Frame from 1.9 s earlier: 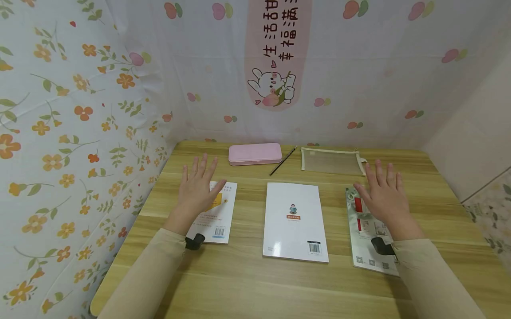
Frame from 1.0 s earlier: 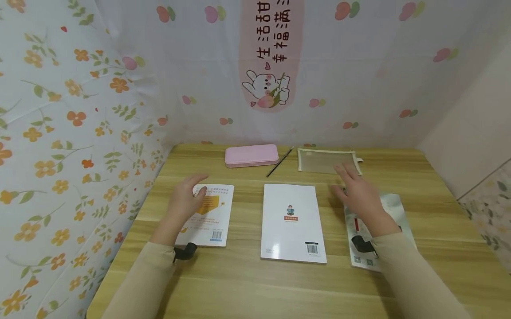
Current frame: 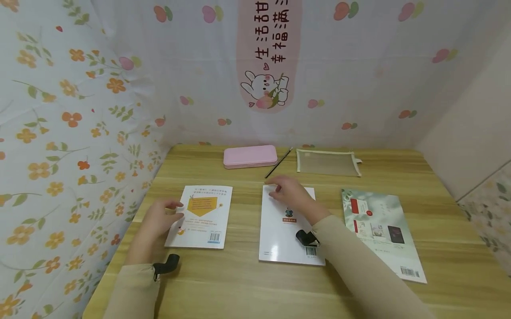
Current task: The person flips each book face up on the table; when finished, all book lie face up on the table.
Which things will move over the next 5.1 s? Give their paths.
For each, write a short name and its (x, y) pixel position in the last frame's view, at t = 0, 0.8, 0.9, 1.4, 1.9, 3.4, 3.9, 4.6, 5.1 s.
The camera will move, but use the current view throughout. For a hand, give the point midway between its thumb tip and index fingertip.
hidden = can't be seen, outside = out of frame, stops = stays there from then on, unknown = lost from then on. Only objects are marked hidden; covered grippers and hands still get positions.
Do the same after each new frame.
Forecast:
small book with orange animal cover: (201, 215) (201, 215) (201, 215) (201, 215) (200, 216) (198, 187) (196, 181) (201, 189) (204, 202)
left hand: (185, 212) (181, 228) (181, 230) (179, 235) (178, 235) (158, 205) (154, 198) (163, 203) (168, 215)
right hand: (270, 189) (236, 193) (234, 193) (229, 195) (230, 192) (238, 174) (239, 170) (240, 173) (238, 184)

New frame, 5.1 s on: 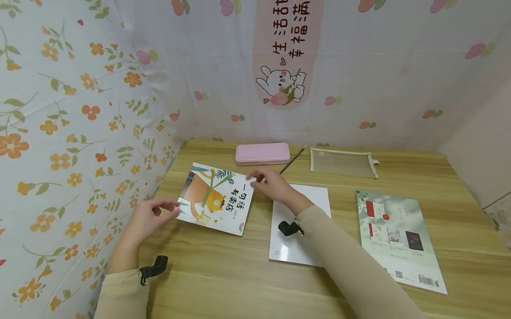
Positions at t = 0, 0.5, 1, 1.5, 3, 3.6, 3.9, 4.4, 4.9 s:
small book with orange animal cover: (216, 198) (219, 213) (220, 214) (219, 213) (220, 214) (221, 213) stops
left hand: (180, 210) (187, 227) (188, 230) (192, 201) (198, 196) (195, 203) (194, 206) (191, 213) (192, 221)
right hand: (251, 182) (249, 194) (250, 198) (253, 207) (251, 232) (257, 220) (258, 214) (258, 203) (257, 193)

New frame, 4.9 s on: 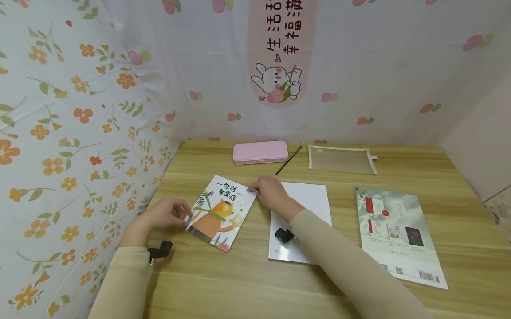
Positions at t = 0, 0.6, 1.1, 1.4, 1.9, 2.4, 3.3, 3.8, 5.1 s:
left hand: (190, 222) (191, 226) (202, 208) (216, 207) (234, 210) (252, 218) (272, 233) (277, 238) (275, 247)
right hand: (255, 192) (252, 186) (261, 194) (276, 193) (300, 194) (319, 194) (330, 197) stops

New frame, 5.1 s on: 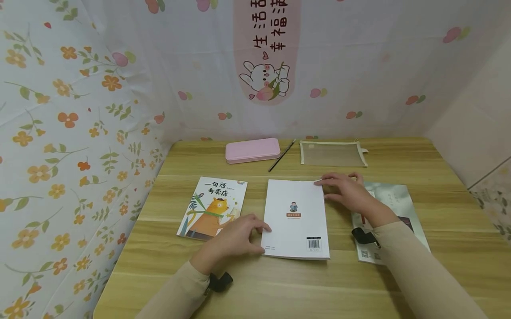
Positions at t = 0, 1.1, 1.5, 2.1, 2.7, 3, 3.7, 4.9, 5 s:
book with floral cover and white back: (295, 217) (294, 206) (292, 193) (290, 183) (293, 188) (294, 194) (298, 205) (293, 214) (293, 215)
left hand: (270, 243) (261, 234) (254, 214) (249, 205) (250, 206) (251, 209) (260, 225) (269, 248) (269, 248)
right hand: (324, 191) (333, 182) (336, 176) (338, 168) (338, 170) (338, 172) (334, 185) (311, 188) (311, 189)

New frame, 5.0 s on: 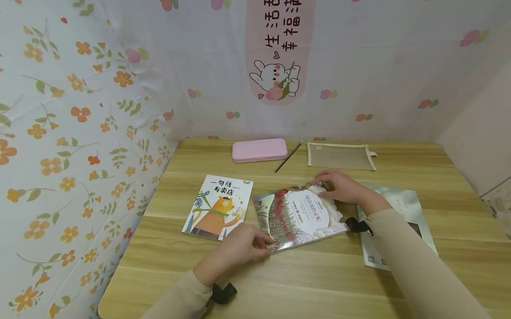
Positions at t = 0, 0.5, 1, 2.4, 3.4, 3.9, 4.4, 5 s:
left hand: (275, 249) (264, 218) (258, 205) (260, 215) (263, 232) (266, 236) (273, 242) (274, 242)
right hand: (318, 191) (329, 200) (337, 218) (341, 219) (338, 203) (331, 194) (324, 186) (338, 193)

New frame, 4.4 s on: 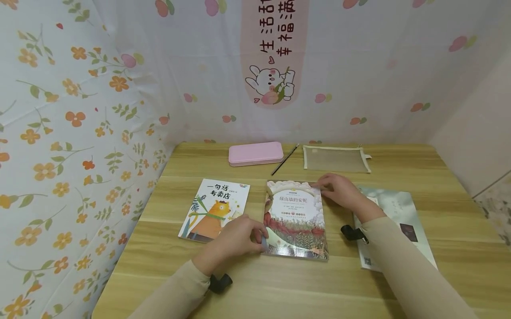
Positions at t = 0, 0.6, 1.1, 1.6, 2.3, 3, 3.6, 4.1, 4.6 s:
left hand: (269, 246) (271, 246) (285, 245) (321, 244) (348, 245) (364, 250) (362, 254) stops
right hand: (320, 189) (334, 195) (359, 200) (388, 207) (413, 203) (414, 204) (415, 204) (419, 198) (423, 199)

